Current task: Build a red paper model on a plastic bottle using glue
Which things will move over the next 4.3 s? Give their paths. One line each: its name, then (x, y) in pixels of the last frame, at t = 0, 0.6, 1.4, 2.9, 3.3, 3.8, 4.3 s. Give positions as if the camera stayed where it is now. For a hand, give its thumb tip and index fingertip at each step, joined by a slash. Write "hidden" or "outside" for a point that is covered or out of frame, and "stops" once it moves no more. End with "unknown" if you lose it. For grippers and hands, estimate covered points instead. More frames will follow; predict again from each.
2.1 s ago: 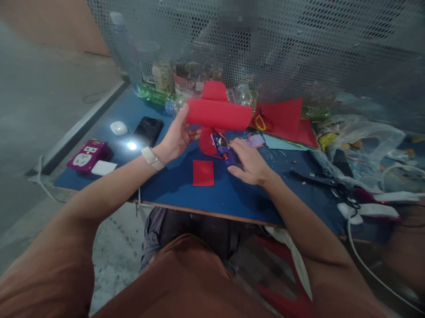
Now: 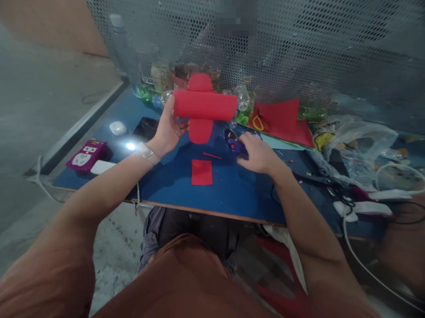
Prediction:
plastic bottle model with red paper wings: (203, 106) (205, 108) (223, 125) (228, 125) (230, 125) (232, 127) (234, 128)
blue hot glue gun: (234, 143) (238, 146) hidden (260, 154) stops
left hand: (167, 93)/(187, 102) (170, 96)/(189, 101) (194, 112)/(210, 120) (195, 111)/(211, 121) (196, 113)/(211, 122) (201, 120)/(211, 126) (205, 126)/(212, 122)
right hand: (237, 157)/(235, 145) (237, 151)/(236, 144) (222, 142)/(218, 145) (228, 139)/(225, 146) (226, 141)/(223, 142) stops

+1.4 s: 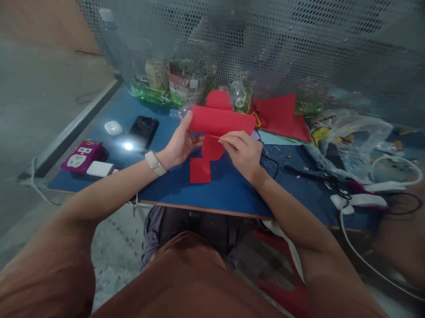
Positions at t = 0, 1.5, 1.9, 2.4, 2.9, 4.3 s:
plastic bottle model with red paper wings: (220, 122) (225, 122) (227, 121) (230, 124) stops
left hand: (191, 110)/(207, 118) (191, 109)/(208, 118) (193, 110)/(208, 119) (197, 117)/(207, 123) (201, 123)/(209, 119) (203, 123)/(209, 121)

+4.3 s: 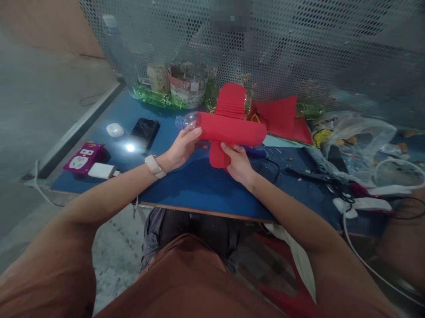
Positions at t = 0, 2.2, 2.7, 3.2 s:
plastic bottle model with red paper wings: (229, 129) (189, 122) stops
blue hot glue gun: (254, 154) (244, 151) (247, 147) (244, 145)
left hand: (203, 125)/(209, 123) (236, 159)/(229, 155) (238, 155)/(235, 151) (237, 151)/(234, 146)

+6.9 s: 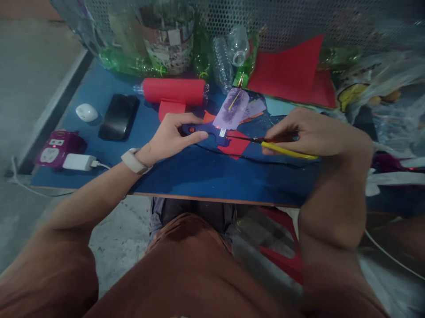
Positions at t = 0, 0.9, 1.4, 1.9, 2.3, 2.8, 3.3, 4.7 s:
blue hot glue gun: (208, 133) (209, 133) (208, 131) (207, 132) (209, 132) (208, 132) (203, 114) (199, 103)
scissors with yellow and red handles: hidden (271, 144) (270, 140) (269, 144) (270, 144) (270, 145) (266, 109) (255, 98)
thin red glue stick: hidden hidden hidden hidden hidden hidden (222, 123) (233, 111)
lilac paper scrap: (232, 109) (233, 110) (231, 108) (231, 109) (231, 110) (232, 111) (210, 79) (177, 67)
left hand: (212, 135)/(202, 130) (213, 137)/(202, 132) (212, 134)/(202, 130) (212, 134)/(202, 130) (213, 135)/(202, 131) (212, 135)/(202, 130) (204, 116)/(193, 116) (197, 113)/(198, 104)

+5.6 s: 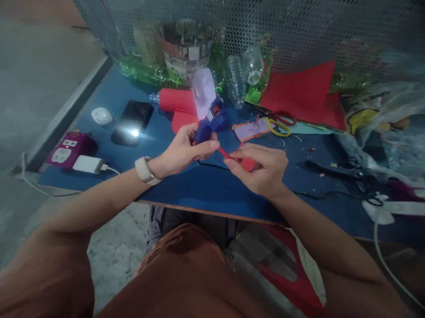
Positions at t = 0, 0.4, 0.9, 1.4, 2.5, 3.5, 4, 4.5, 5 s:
blue hot glue gun: (211, 123) (213, 132) (213, 140) (217, 145) (221, 147) stops
thin red glue stick: (224, 153) (227, 156) (231, 155) (233, 157) hidden hidden hidden hidden hidden
lilac paper scrap: (204, 92) (209, 96) (211, 102) (219, 110) (230, 114) (230, 117) stops
left hand: (228, 148)/(211, 144) (225, 156)/(211, 150) (227, 162)/(214, 156) (229, 165)/(216, 160) (230, 165)/(217, 159) (225, 160)/(218, 161) (223, 163)/(219, 162) (218, 163)/(215, 164) (217, 164)/(214, 161)
right hand: (222, 160)/(224, 162) (223, 162)/(226, 162) (227, 157)/(227, 158) (231, 153)/(229, 156) (230, 152)/(231, 157) (220, 160)/(234, 149) (218, 158)/(230, 147) (218, 159)/(232, 150) (219, 162)/(232, 149)

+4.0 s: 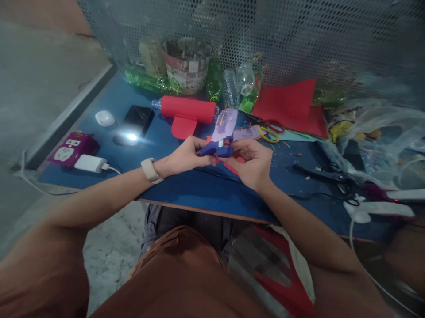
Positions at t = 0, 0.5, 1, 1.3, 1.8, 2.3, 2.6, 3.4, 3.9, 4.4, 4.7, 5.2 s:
blue hot glue gun: (216, 149) (218, 151) (219, 148) (217, 145) (217, 144) (218, 143) (216, 141) (219, 141) (220, 138) stops
thin red glue stick: hidden hidden hidden (226, 154) (228, 152) (229, 151) (230, 147) (243, 139) (245, 140) (238, 139) (235, 139) (234, 138)
lilac paper scrap: (225, 125) (227, 126) (226, 124) (223, 121) (222, 119) (222, 119) (219, 116) (213, 116) (211, 117) (210, 116) (209, 118) (208, 121)
left hand: (219, 164)/(215, 163) (214, 163)/(212, 165) (213, 164)/(210, 162) (217, 162)/(210, 158) (225, 160)/(212, 158) (228, 157)/(213, 158) (227, 152)/(212, 154) (223, 143)/(218, 145) (223, 141)/(217, 145) (223, 139)/(219, 142) (222, 137)/(215, 145) (222, 140)/(215, 146)
right hand: (214, 159)/(225, 149) (214, 160)/(227, 152) (214, 162)/(227, 152) (215, 161)/(228, 151) (217, 157)/(230, 149) (218, 156)/(231, 148) (221, 153)/(229, 148) (241, 136)/(246, 138) (243, 136)/(249, 139) (231, 141)/(242, 144) (227, 143)/(238, 142) (227, 141)/(234, 141)

